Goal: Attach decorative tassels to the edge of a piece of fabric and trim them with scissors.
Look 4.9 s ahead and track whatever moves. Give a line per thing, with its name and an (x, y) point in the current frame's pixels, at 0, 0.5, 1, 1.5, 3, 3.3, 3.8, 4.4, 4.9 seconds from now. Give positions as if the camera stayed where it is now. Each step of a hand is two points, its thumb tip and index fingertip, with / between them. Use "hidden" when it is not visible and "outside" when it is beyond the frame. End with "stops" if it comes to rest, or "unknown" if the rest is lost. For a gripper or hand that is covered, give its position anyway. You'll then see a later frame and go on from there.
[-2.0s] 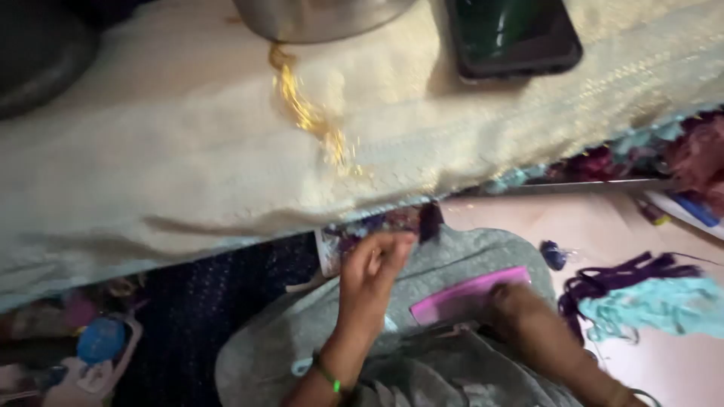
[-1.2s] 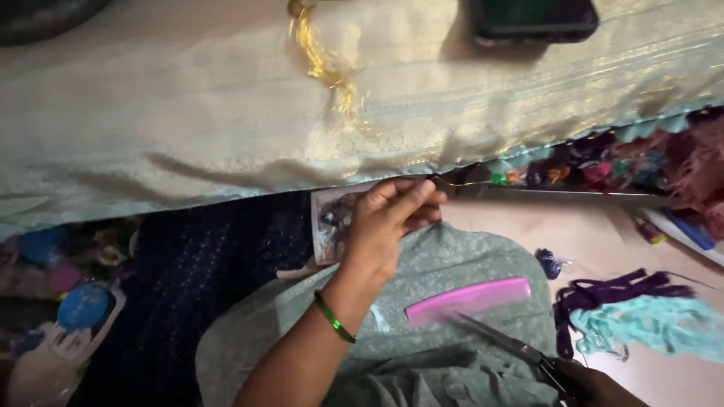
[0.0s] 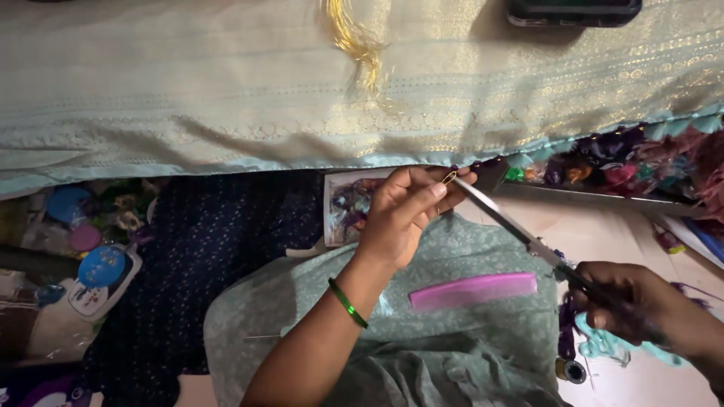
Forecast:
black-handled scissors: (545, 253) (594, 239) (583, 202) (546, 182) (520, 301) stops
purple thread bundle with needle: (442, 201) (438, 204) (446, 213) (439, 204) (499, 196) (584, 205) (549, 230) (517, 247) (508, 242)
left hand: (438, 187)/(438, 191) (452, 170)/(457, 160) (451, 178)/(463, 176) (445, 176)/(456, 180) (447, 194)/(451, 192) (472, 175)/(493, 186) (490, 167)/(510, 175) (508, 239)/(508, 223) (465, 264)/(457, 263)
right hand: (580, 318)/(586, 306) (636, 314)/(634, 281) (657, 271)/(668, 216) (609, 241)/(611, 211) (537, 207)/(534, 191) (628, 225)/(630, 218) (584, 239)/(607, 203) (541, 256)/(537, 243) (627, 202)/(625, 196)

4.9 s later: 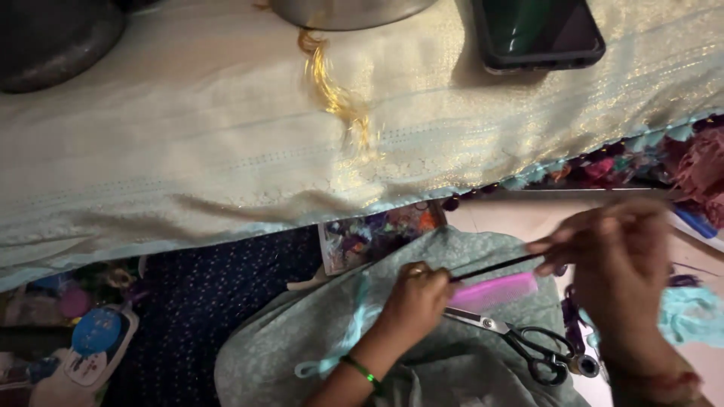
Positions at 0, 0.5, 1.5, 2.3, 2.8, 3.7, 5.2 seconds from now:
purple thread bundle with needle: (493, 268) (474, 287) (254, 346) (258, 373) stops
light blue thread bundle with needle: (356, 317) (356, 317) (356, 317) (354, 298) (553, 234) (462, 246) hidden
left hand: (455, 289)/(448, 288) (463, 205)/(472, 204) (232, 370)/(225, 363) (378, 328)/(366, 296) (404, 279)/(399, 278) (438, 220)/(442, 220) (450, 215)/(463, 230)
right hand: (599, 224)/(597, 217) (535, 257)/(533, 243) (313, 314)/(309, 304) (371, 327)/(368, 318) (564, 213)/(570, 205) (478, 224)/(473, 228) (468, 238)/(461, 239)

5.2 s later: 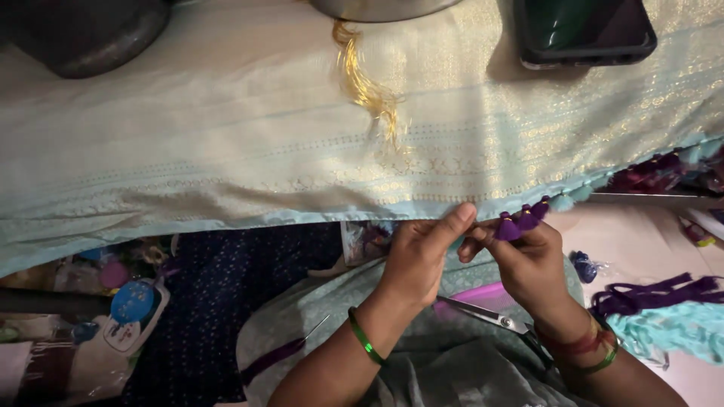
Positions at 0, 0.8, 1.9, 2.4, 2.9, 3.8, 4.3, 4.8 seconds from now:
light blue thread bundle with needle: hidden hidden hidden hidden (459, 246) (467, 234) (596, 184) (540, 277)
left hand: (462, 211)/(475, 226) (456, 209)/(472, 230) (452, 209)/(467, 223) (461, 219)/(467, 226) (461, 200)/(475, 201) (462, 194)/(486, 196) (445, 194)/(455, 208) (472, 203)/(471, 194)
right hand: (481, 235)/(473, 235) (477, 232)/(475, 227) (482, 231)/(479, 225) (523, 224)/(533, 221) (484, 219)/(491, 204) (529, 178)/(535, 175) unknown

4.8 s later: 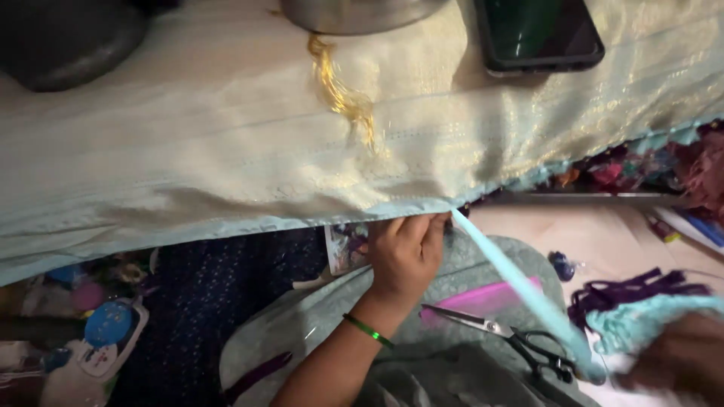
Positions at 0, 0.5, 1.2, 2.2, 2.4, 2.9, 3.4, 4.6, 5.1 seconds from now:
pink comb: (480, 301) (480, 301) (480, 301) (522, 219) (519, 249) (501, 224) (475, 324) (436, 277) (436, 277)
light blue thread bundle with needle: (515, 277) (432, 229) (453, 226) (432, 261) (420, 242) (430, 220) (427, 217) (459, 257) (457, 242)
left hand: (443, 211)/(442, 202) (429, 231)/(440, 225) (432, 210)/(432, 201) (426, 205)/(435, 208) (429, 207)/(434, 220) (430, 203)/(433, 204) (424, 226)/(438, 228) (437, 206)/(444, 213) (419, 233)/(434, 216)
right hand: (704, 330)/(666, 334) (462, 214)/(450, 223) (476, 233)/(467, 224) (496, 239)/(460, 212) (495, 281)/(465, 266) (487, 237)/(467, 222) (480, 332)/(463, 314) (463, 251)/(449, 265) (471, 220)/(449, 245)

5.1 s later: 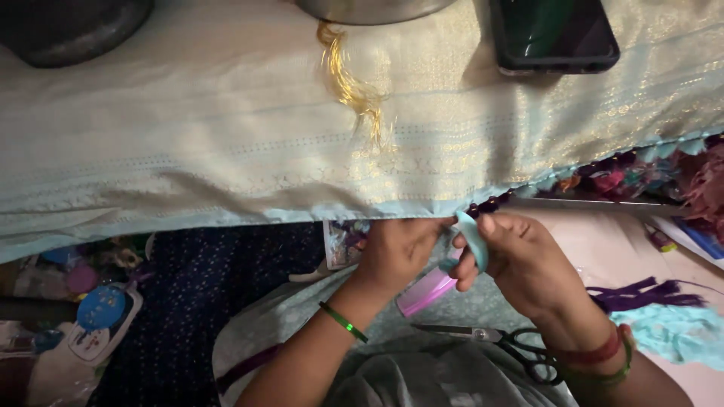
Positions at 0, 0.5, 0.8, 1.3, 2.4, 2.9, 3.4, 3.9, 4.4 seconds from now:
light blue thread bundle with needle: (474, 241) (447, 225) (451, 222) (449, 237) (458, 242) (447, 230) (465, 220) (455, 229) (461, 226)
thin gold thread: hidden hidden hidden hidden (490, 202) (427, 205) (470, 233) (468, 231) (481, 221)
left hand: (435, 229)/(452, 212) (443, 216)/(458, 218) (448, 223)/(456, 224) (462, 208)/(460, 230) (462, 213)/(469, 211) (461, 211)/(464, 208) (458, 204)/(469, 207) (449, 202)/(460, 203) (449, 206)/(461, 208)
right hand: (489, 219)/(464, 243) (439, 275)/(421, 273) (479, 214)/(453, 220) (459, 227)/(453, 224) (528, 189)/(532, 186) (430, 158)/(417, 171) (502, 271)/(497, 264) (524, 265)/(517, 260) unknown

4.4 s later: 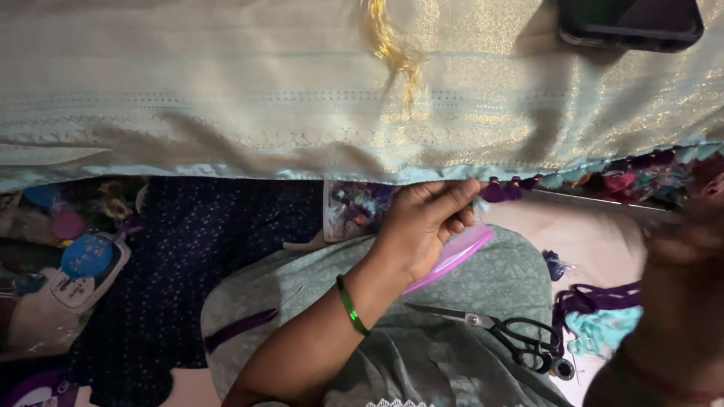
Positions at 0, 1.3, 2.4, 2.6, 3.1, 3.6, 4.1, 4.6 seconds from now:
light blue thread bundle with needle: (476, 210) (463, 217) (451, 231) (450, 225) (468, 204) (471, 205) (442, 232) (436, 230)
thin gold thread: (498, 207) (476, 247) (480, 197) (482, 201) (459, 214) (467, 225) (480, 197) (415, 187)
left hand: (467, 188)/(477, 192) (464, 188)/(476, 194) (465, 203)/(467, 208) (458, 196)/(464, 199) (456, 186)/(465, 186) (458, 186)/(468, 187) (466, 206)/(471, 198) (439, 202)/(445, 197)

